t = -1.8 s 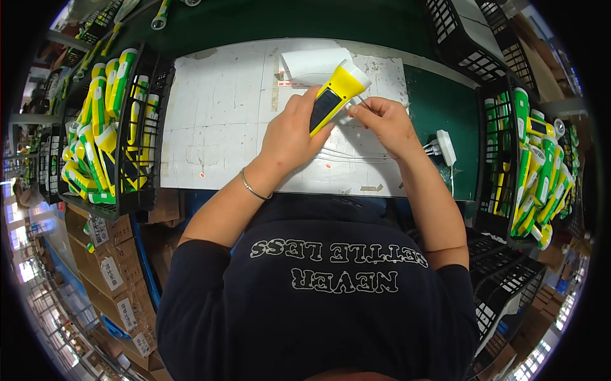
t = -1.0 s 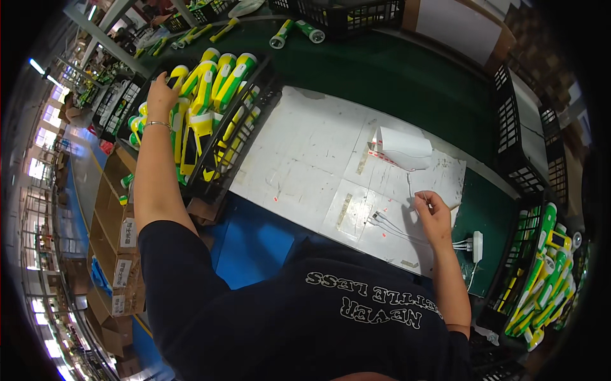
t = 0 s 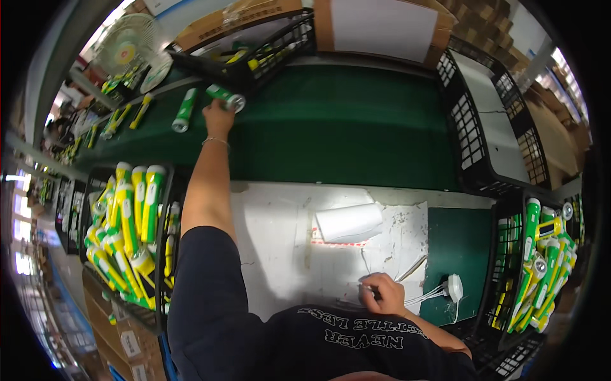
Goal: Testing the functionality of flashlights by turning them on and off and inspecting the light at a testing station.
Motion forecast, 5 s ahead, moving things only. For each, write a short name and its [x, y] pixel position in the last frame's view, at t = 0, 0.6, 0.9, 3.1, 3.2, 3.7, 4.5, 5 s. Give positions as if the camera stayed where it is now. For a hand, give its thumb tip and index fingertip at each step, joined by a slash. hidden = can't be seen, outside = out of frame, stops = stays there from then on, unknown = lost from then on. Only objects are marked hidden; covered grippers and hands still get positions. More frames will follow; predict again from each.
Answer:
green and yellow flashlight: [226, 97] [233, 102] [234, 130] [365, 283] [364, 283] [368, 299] [345, 280] [335, 269]
white charging cable: [368, 273] [371, 273] [370, 270] [384, 274] [383, 272] [402, 288] [366, 255] [362, 261]
left hand: [237, 107]/[225, 99] [259, 117]/[246, 105] [239, 135]/[224, 120] [359, 242]/[375, 251] [363, 245]/[376, 254] [362, 302]/[367, 274] [347, 294]/[344, 257] [340, 278]/[331, 247]
right hand: [366, 288]/[367, 283] [368, 288]/[369, 282] [371, 283]/[372, 278] [359, 288]/[381, 292] [360, 280]/[380, 284] [384, 304]/[385, 265] [363, 263]/[368, 257] [363, 263]/[366, 257]

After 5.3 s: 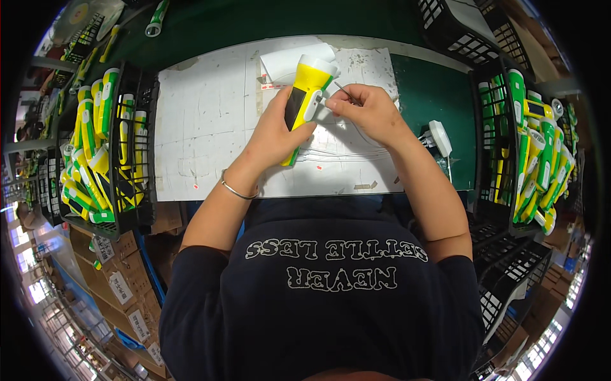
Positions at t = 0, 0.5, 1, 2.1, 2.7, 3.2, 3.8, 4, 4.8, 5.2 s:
green and yellow flashlight: [305, 107] [307, 94] [105, 95] [70, 129] hidden hidden hidden hidden hidden hidden
green and yellow flashlight: [158, 17] [158, 17] [158, 17] [158, 17] [158, 17] [158, 17] [168, 12] [166, 4] [319, 105] [320, 112]
green and yellow flashlight: hidden hidden hidden [103, 100] [73, 118] [63, 106] [72, 109] stops
white charging cable: [330, 105] [330, 105] [335, 121] [342, 117] [335, 117] [337, 118] [324, 124] [322, 120] [360, 141] [357, 135]
left hand: [311, 128]/[299, 93] [305, 123]/[294, 82] [114, 90]/[108, 86] [113, 120]/[94, 105] [83, 128]/[61, 132] [85, 77]/[68, 81] [191, 21]/[182, 16] [171, 10]/[165, 2] [313, 78]/[331, 88] [316, 81]/[335, 90]
right hand: [328, 106]/[331, 108] [326, 107]/[328, 109] [343, 107]/[340, 103] [346, 111]/[344, 101] [338, 114]/[336, 105] [340, 112]/[339, 102] [327, 133]/[321, 124] [326, 127]/[320, 120] [319, 149]/[326, 141] [436, 342]/outside

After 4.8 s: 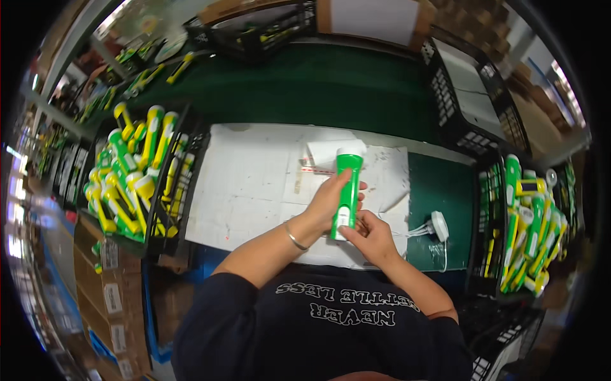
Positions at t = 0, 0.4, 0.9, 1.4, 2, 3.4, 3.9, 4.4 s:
green and yellow flashlight: [347, 193] [346, 199] [351, 192] [339, 184] [341, 207] [338, 185] [291, 145] [38, 248]
white charging cable: [374, 227] [374, 222] [374, 222] [374, 222] [374, 222] [356, 198] [364, 202] [354, 207]
left hand: [347, 171]/[358, 180] [348, 174]/[361, 183] [354, 168]/[363, 173] [329, 156]/[353, 170] [358, 210]/[354, 194] [330, 210]/[327, 176] [299, 175]/[273, 141] [35, 246]/[29, 220]
right hand: [341, 230]/[347, 224] [420, 341]/[378, 367] [360, 225]/[369, 221] [340, 258]/[359, 256] [369, 201]/[374, 171] [353, 199]/[355, 203] [362, 203]/[363, 205] [365, 198]/[364, 194]

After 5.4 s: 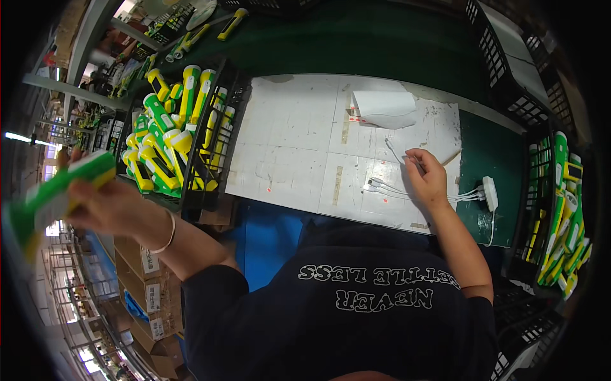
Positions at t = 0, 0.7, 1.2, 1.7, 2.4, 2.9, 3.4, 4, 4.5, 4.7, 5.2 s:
left hand: [70, 187]/[49, 179] [244, 65]/[236, 47] outside/[480, 356] [165, 67]/[158, 58] [149, 102]/[145, 99] [158, 105]/[147, 99] [141, 106]/[126, 102] [185, 104]/[157, 73] [130, 97]/[110, 108] [140, 142]/[116, 141] [151, 153]/[125, 153]
right hand: [407, 162]/[408, 154] [407, 166]/[408, 158] [416, 170]/[415, 162] [411, 167]/[411, 160] [417, 173]/[415, 170] [418, 172]/[415, 168] stops

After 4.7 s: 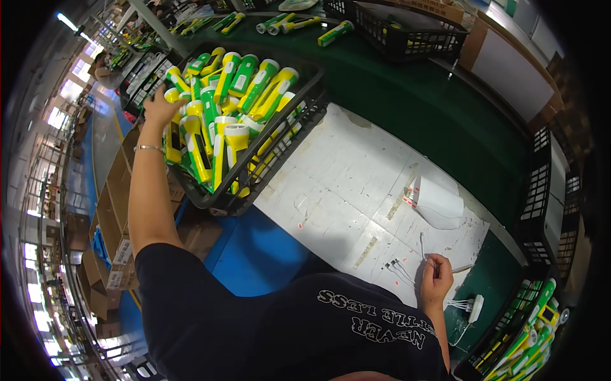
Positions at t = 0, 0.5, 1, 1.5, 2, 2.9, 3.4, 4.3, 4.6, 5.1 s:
left hand: [185, 102]/[160, 86] [190, 117]/[162, 103] [163, 99]/[142, 104] [201, 123]/[179, 111] [229, 106]/[209, 85] [190, 82]/[172, 70] [247, 92]/[233, 74] [197, 73]/[177, 59] [215, 93]/[210, 73] [209, 117]/[200, 93]

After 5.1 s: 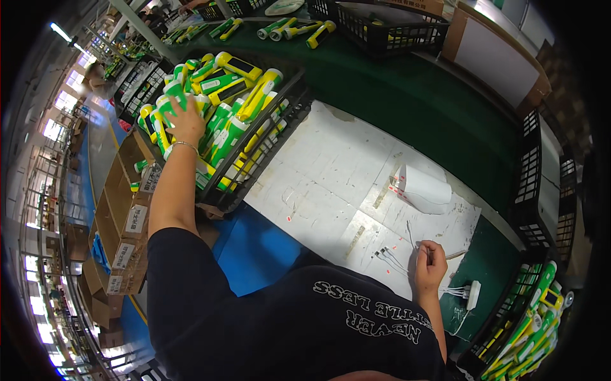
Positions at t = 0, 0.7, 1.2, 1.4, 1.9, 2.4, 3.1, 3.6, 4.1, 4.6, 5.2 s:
green and yellow flashlight: [321, 34] [321, 34] [321, 34] [321, 34] [329, 38] [348, 53] [390, 114] [417, 218] [413, 231] [417, 230] [413, 236]
white charging cable: [412, 244] [411, 243] [412, 248] [408, 258] [409, 252] [411, 246] [412, 244] [420, 248] [434, 252] [410, 258] [433, 230]
left hand: [201, 119]/[192, 97] [352, 108]/[357, 81] [333, 61]/[318, 45] [324, 50]/[304, 35] [329, 55]/[328, 47] [350, 76]/[343, 70] [382, 96]/[398, 115] [421, 192]/[430, 210] [422, 204]/[425, 220] [422, 202]/[428, 211] [419, 210]/[426, 226]
right hand: [422, 251]/[423, 246] [421, 252]/[422, 246] [422, 256]/[422, 252] [416, 263]/[419, 255] [415, 262]/[419, 254] [419, 256]/[420, 252] [418, 252]/[420, 248] [423, 252]/[426, 247] [436, 260]/[434, 254] [403, 269]/[409, 274] [418, 229]/[426, 245]

